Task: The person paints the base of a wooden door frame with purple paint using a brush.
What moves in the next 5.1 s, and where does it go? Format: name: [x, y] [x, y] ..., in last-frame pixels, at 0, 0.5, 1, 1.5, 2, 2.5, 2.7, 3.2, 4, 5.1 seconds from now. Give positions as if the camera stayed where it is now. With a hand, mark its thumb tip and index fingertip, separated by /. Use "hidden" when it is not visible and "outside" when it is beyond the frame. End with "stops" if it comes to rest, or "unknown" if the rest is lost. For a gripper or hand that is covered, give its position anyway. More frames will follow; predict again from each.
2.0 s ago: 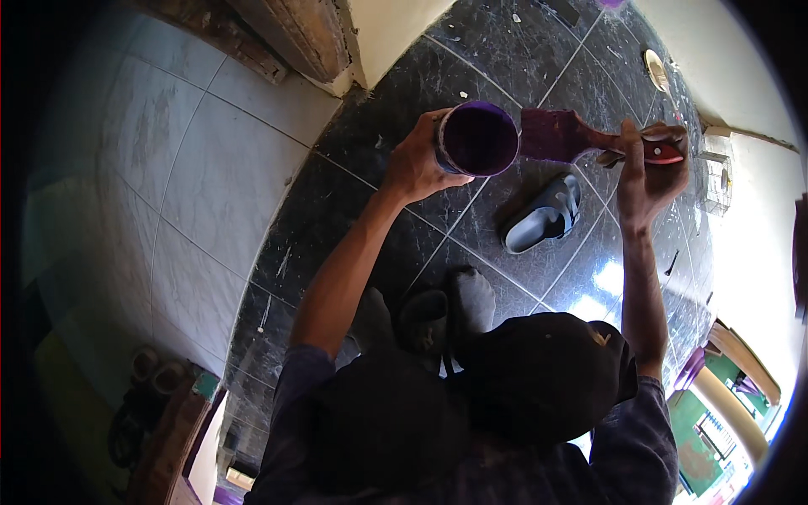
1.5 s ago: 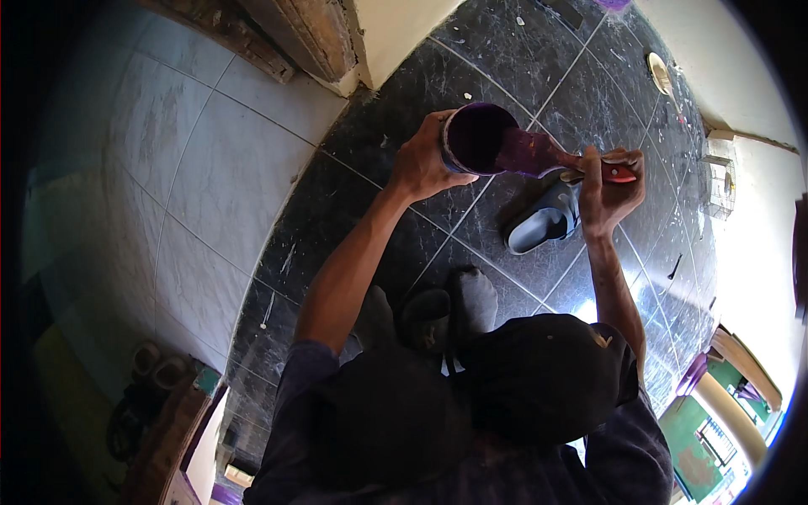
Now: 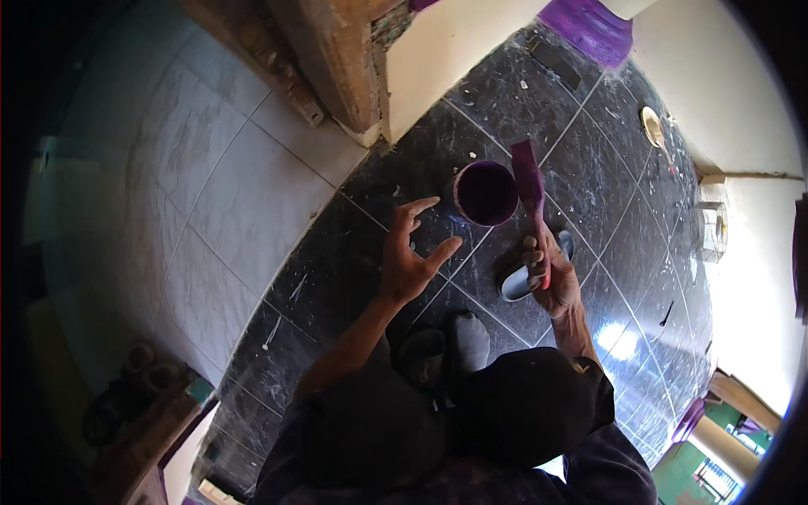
purple-stained paintbrush with red handle: [534, 202] [445, 201] [423, 200] [421, 204] [418, 202] [386, 214] [382, 213] [381, 210] [424, 190] [398, 117]
left hand: [456, 244]/[432, 202] [453, 237]/[464, 233] [428, 229]/[445, 230] [427, 234]/[442, 236] [415, 228]/[437, 227] [388, 240]/[408, 237] [384, 240]/[405, 240] [376, 235]/[397, 246] [380, 233]/[406, 242] [294, 347]/[286, 350]
right hand: [553, 245]/[528, 216] [471, 253]/[465, 224] [452, 247]/[467, 206] [443, 281]/[456, 217] [433, 279]/[443, 229] [481, 234]/[477, 245] [493, 189]/[471, 210] [393, 226]/[399, 226] [412, 213]/[406, 214] [378, 151]/[386, 131]

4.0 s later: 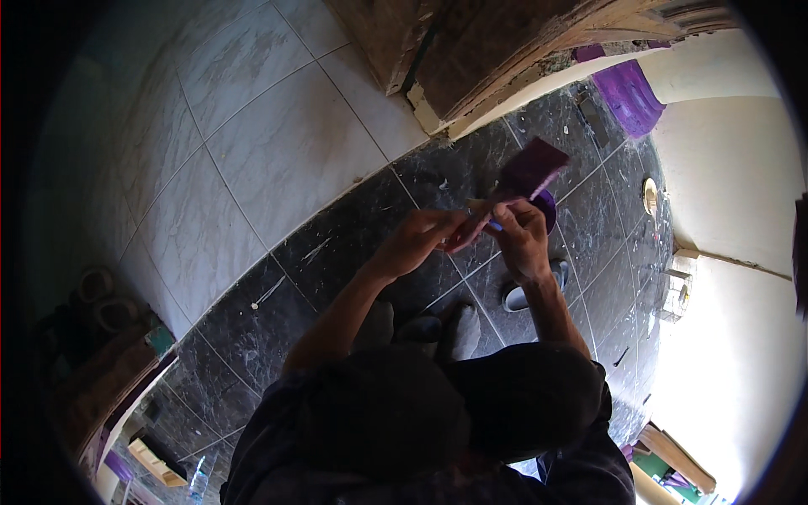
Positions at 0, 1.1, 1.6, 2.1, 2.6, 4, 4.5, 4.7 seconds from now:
purple-stained paintbrush with red handle: [510, 192] [509, 125] [504, 131] [508, 125] [510, 128] [507, 125] [504, 126] [500, 127]
left hand: [457, 216]/[470, 231] [280, 310]/[268, 312] stops
right hand: [498, 208]/[485, 207] [484, 144]/[488, 130] [482, 149]/[484, 136] [487, 143]/[491, 131] [487, 148]/[490, 134] [486, 143]/[490, 129] [484, 143]/[486, 132] [480, 147]/[483, 136]

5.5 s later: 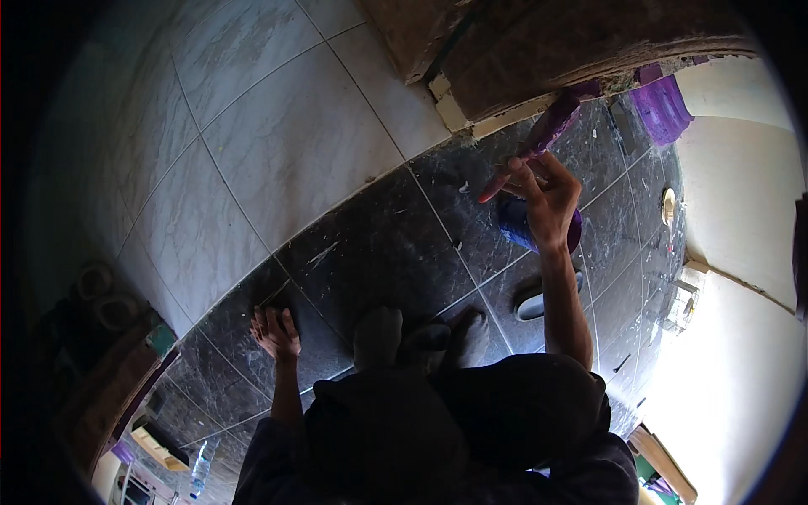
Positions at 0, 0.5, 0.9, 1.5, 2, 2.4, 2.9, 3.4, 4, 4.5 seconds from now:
purple-stained paintbrush with red handle: [535, 141] [541, 144] [531, 146] [552, 141] [545, 137] [543, 143] [542, 139] [550, 140] [547, 146] [546, 145]
right hand: [514, 162]/[515, 149] [517, 164]/[519, 150] [510, 167]/[511, 152] [524, 161]/[532, 142] [515, 158]/[523, 139] [511, 162]/[520, 142] [512, 157]/[521, 141] [520, 159]/[529, 137] [514, 164]/[522, 147] [515, 164]/[523, 145]

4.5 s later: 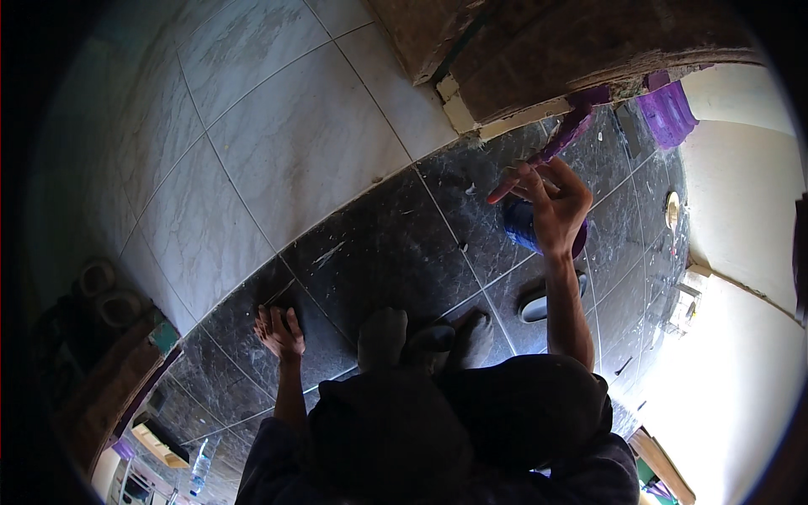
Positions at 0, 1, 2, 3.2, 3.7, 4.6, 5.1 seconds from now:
purple-stained paintbrush with red handle: [553, 148] [557, 147] [534, 154] hidden [535, 151] [509, 213] [517, 237]
left hand: [289, 308]/[276, 308] [289, 309]/[275, 308] [289, 308]/[276, 309] [288, 308]/[276, 309] [289, 308]/[276, 307] [435, 172]/[391, 122] [551, 91]/[519, 20]
right hand: [523, 167]/[531, 148] [527, 165]/[535, 147] [507, 175]/[515, 157] unknown

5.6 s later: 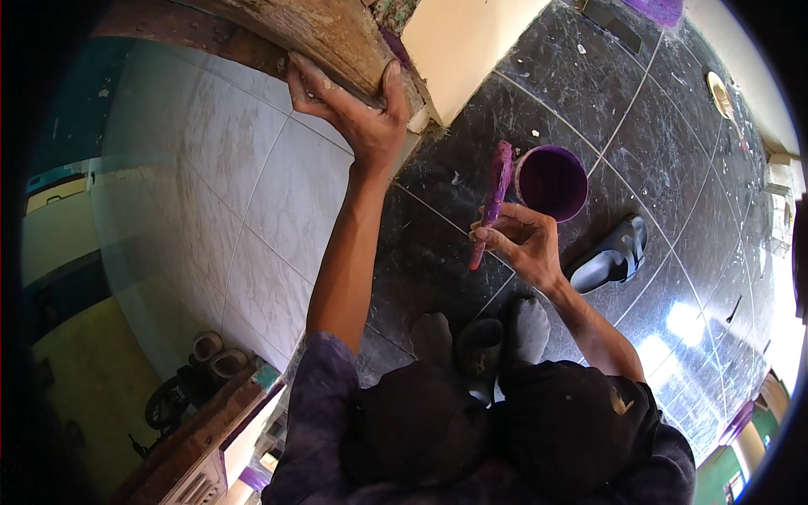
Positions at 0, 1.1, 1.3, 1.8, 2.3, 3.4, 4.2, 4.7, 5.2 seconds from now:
purple-stained paintbrush with red handle: [494, 202] [481, 169] [464, 165] [419, 124] [425, 122] [429, 130] [434, 144] [438, 150] [455, 182]
left hand: [400, 65]/[296, 58] [396, 165]/[394, 153] [414, 196]/[417, 180] [411, 179]/[404, 167] [414, 176]/[409, 159] [418, 180]/[416, 172] [427, 186]/[424, 184] [431, 190]/[428, 187] [448, 233]/[441, 230]
right hand: [480, 234]/[482, 208] [464, 201]/[467, 178] [451, 197]/[456, 174] [401, 150]/[413, 132] [407, 145]/[419, 128] [414, 156]/[420, 140] [424, 162]/[428, 150] [428, 166]/[432, 156] [446, 205]/[447, 200]

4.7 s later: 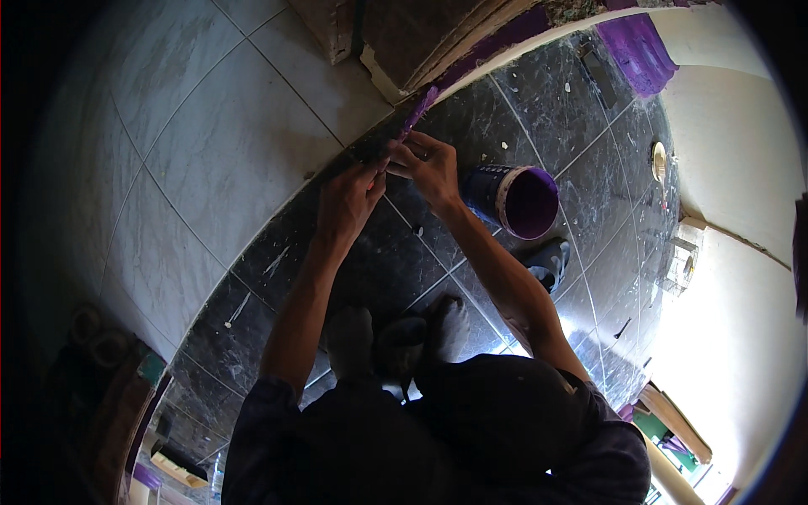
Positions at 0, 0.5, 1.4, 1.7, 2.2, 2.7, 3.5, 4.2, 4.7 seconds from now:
purple-stained paintbrush with red handle: [407, 130] [419, 170] [454, 188] [456, 181] [447, 155] [426, 131] [417, 123] stops
left hand: [385, 171]/[382, 166] [399, 223]/[388, 218] [352, 217]/[339, 207] [268, 266]/[255, 273] [267, 279]/[255, 286] stops
right hand: [392, 144]/[393, 134] [404, 192]/[400, 186] [479, 218]/[460, 202] [485, 199]/[480, 177] [472, 158]/[468, 139] [457, 142]/[432, 140] [439, 133]/[427, 135] [441, 136]/[426, 134] [458, 137]/[438, 137]

